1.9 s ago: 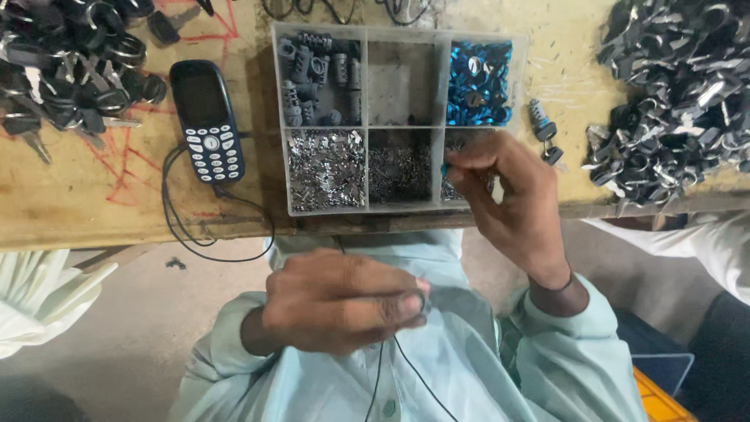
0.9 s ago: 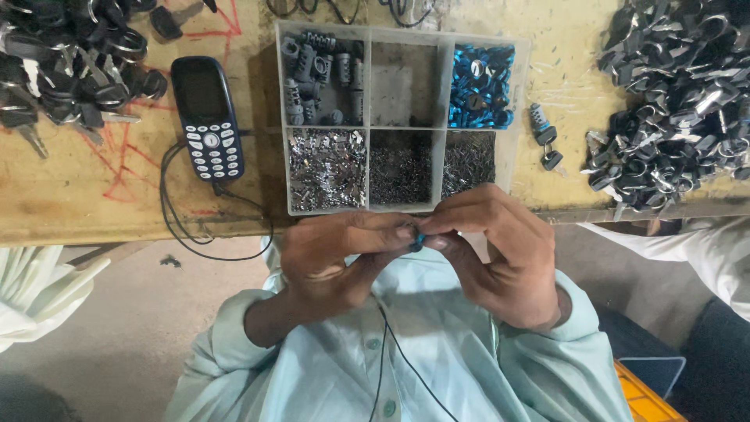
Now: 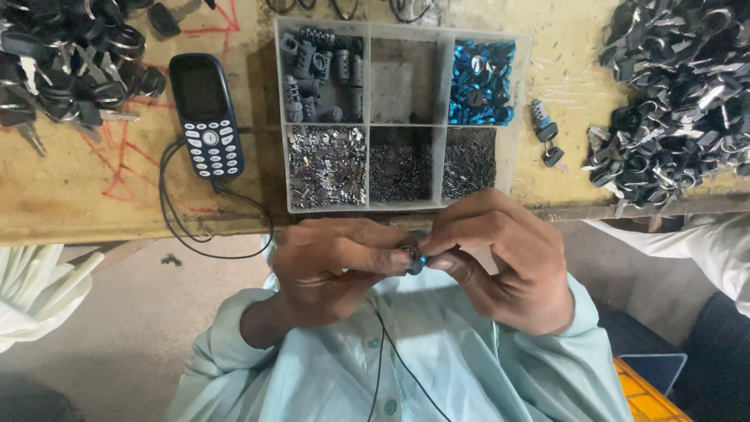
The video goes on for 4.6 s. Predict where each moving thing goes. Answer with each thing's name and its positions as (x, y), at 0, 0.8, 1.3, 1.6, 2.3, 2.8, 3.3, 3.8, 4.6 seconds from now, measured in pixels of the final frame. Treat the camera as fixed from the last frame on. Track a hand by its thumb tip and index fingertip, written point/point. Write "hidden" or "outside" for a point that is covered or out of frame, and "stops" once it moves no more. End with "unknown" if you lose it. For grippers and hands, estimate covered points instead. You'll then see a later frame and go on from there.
grey lock cylinder: (414, 259) (412, 250) (422, 238) (423, 234) (435, 250) (422, 235) (407, 219) (425, 225) (423, 227)
blue lock cap: (423, 259) (436, 249) (459, 218) (429, 232) (440, 250) (427, 235) (415, 221) (433, 225) (427, 225)
key pair with lock cylinder: (546, 131) (546, 131) (546, 131) (546, 131) (546, 131) (550, 151) (439, 192) (440, 186) (430, 197)
left hand: (401, 260)/(398, 256) (401, 255)/(399, 248) (413, 248)/(411, 243) (416, 252)/(410, 245) (435, 250)/(443, 229) (424, 232)/(430, 217) (397, 218)/(414, 199) (427, 234)/(429, 203) (429, 238)/(433, 211)
right hand: (427, 256)/(436, 239) (446, 260)/(441, 225) (465, 234)/(457, 208) (441, 235)/(440, 221) (489, 220)/(488, 183) (538, 174)/(563, 162) (444, 223)/(490, 199) (457, 222)/(471, 207) (415, 255)/(449, 202)

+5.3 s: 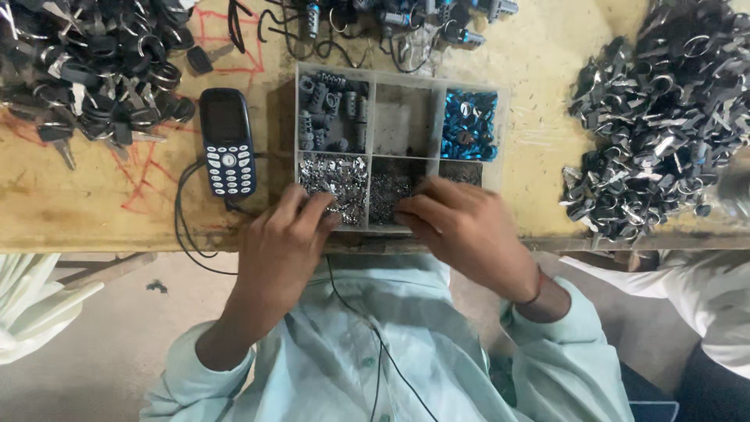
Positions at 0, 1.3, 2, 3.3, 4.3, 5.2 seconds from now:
small silver metal plate: hidden (421, 221) (422, 227) (416, 249) (415, 252) (413, 235)
left hand: (334, 219)/(329, 203) (403, 228)/(411, 214) (407, 236)/(412, 222) (408, 258)/(406, 243) (408, 256)/(408, 243) (407, 240)/(405, 231)
right hand: (410, 219)/(407, 204) (435, 223)/(428, 223) (430, 231)/(427, 228) (424, 246)/(424, 218) (423, 252)/(423, 227) (455, 212)/(458, 196)

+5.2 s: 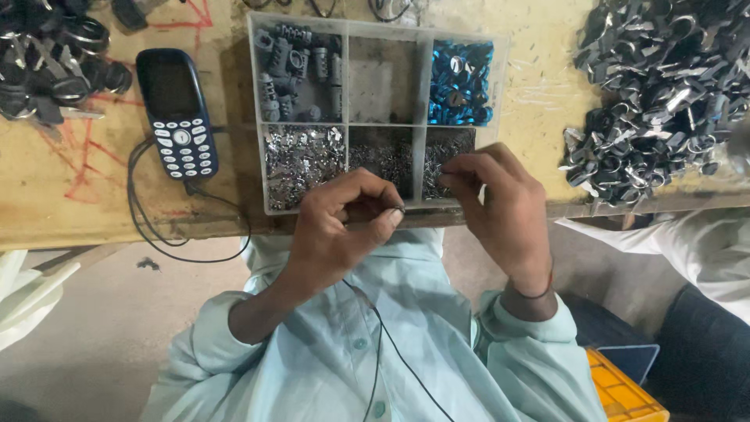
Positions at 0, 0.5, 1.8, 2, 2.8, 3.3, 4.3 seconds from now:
small silver metal plate: (401, 210) (403, 216) (393, 233) (383, 212) (392, 206) hidden hidden
grey lock cylinder: hidden hidden hidden hidden (410, 198) (402, 207) (407, 216)
left hand: (394, 216)/(392, 206) (398, 221)/(394, 213) (385, 242)/(394, 232) (374, 221)/(380, 212) (383, 209)/(385, 206) (390, 218)/(387, 216) (398, 225)/(398, 205)
right hand: (446, 182)/(450, 165) (469, 176)/(472, 162) (409, 241)/(408, 227) (390, 143)/(387, 131) (400, 204)/(402, 179) (430, 208)/(400, 190) (475, 67)/(475, 57)

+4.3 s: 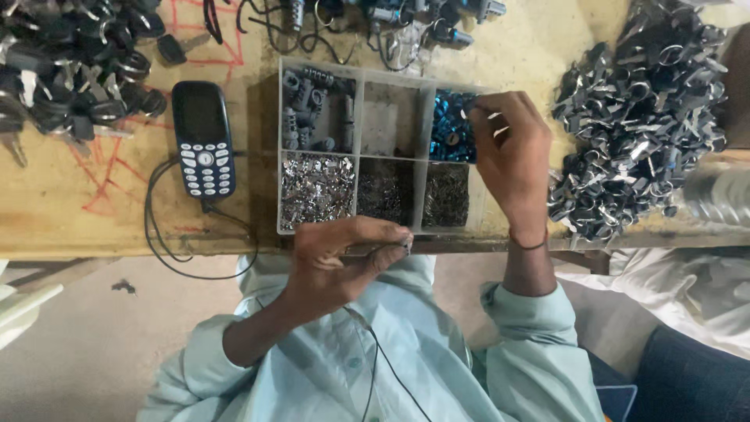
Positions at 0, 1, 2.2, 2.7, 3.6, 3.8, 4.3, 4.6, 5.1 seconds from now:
grey lock cylinder: (405, 244) hidden (407, 247) (399, 248) (506, 147) stops
blue lock cap: hidden hidden (410, 248) (403, 249) (506, 158) stops
pair of black keys on a ring: hidden hidden (439, 242) (420, 247) (506, 178) stops
small silver metal plate: hidden hidden hidden hidden hidden hidden (364, 228) (389, 218) (399, 214)
left hand: (399, 251)/(401, 233) (411, 272)/(413, 248) (390, 254)/(417, 230) (384, 255)/(396, 237) (322, 209)/(313, 202) (323, 212)/(322, 195) (366, 237)/(363, 223) (377, 226)/(382, 215) (391, 226)/(391, 209)
right hand: (468, 115)/(468, 107) (412, 272)/(413, 241) (445, 237)/(441, 228) (419, 248)/(424, 218) (374, 216)/(377, 206) (369, 216)/(380, 205) (386, 215)/(385, 202) (408, 208)/(407, 210) (410, 211)/(405, 215)

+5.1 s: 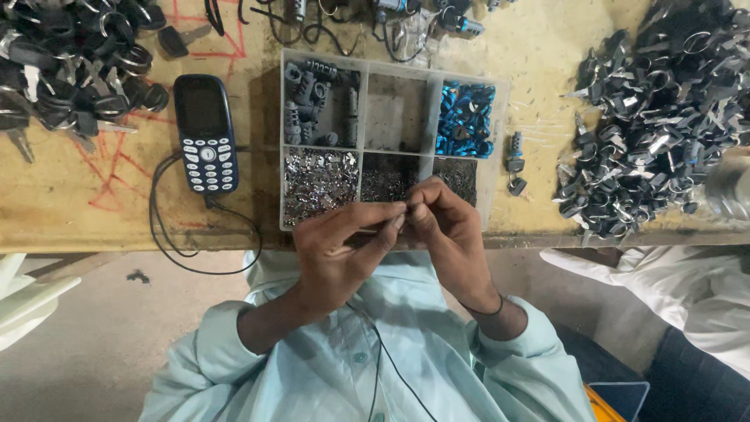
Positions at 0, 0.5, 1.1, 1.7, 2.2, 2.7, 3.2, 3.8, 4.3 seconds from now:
small silver metal plate: (405, 211) (409, 216) (408, 225) (387, 239) (392, 215) (408, 231) (410, 242) (382, 235) (383, 221)
left hand: (396, 223)/(397, 206) (389, 230)/(400, 210) (397, 230)/(400, 223) (382, 242)/(388, 245) (390, 219)/(388, 213) (400, 234)/(402, 229) (400, 250)/(399, 235) (375, 238)/(380, 234) (374, 224)/(379, 222)
right hand: (416, 208)/(412, 212) (415, 211)/(416, 212) (418, 220)/(424, 217) (397, 244)/(400, 218) (448, 209)/(457, 201) (415, 247)/(423, 236) (415, 247)/(422, 235) (333, 125)/(338, 117) (350, 127)/(346, 122)

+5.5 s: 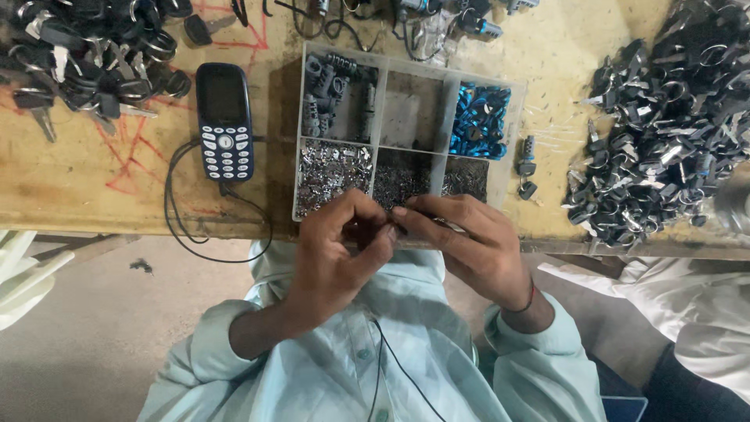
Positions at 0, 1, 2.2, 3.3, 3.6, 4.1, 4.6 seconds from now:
grey lock cylinder: (529, 147) (529, 147) (529, 147) (434, 173) hidden hidden hidden
blue lock cap: (527, 158) (527, 158) (527, 158) (442, 192) hidden hidden hidden
pair of black keys on a ring: (526, 178) (526, 178) (526, 178) (446, 219) (467, 292) hidden hidden
grey lock cylinder: (397, 229) (412, 232) hidden (413, 233) (480, 317) hidden hidden
left hand: (391, 231)/(379, 230) (405, 237)/(408, 227) (407, 263)/(433, 240) (407, 242)/(414, 220) (402, 261)/(403, 255) (338, 199)/(329, 198) (348, 205)/(349, 194)
right hand: (429, 236)/(405, 215) (489, 109)/(491, 102) (420, 253)/(426, 210) (410, 256)/(437, 224) (471, 353)/(427, 289) (408, 205)/(417, 198) (404, 197)/(407, 181)

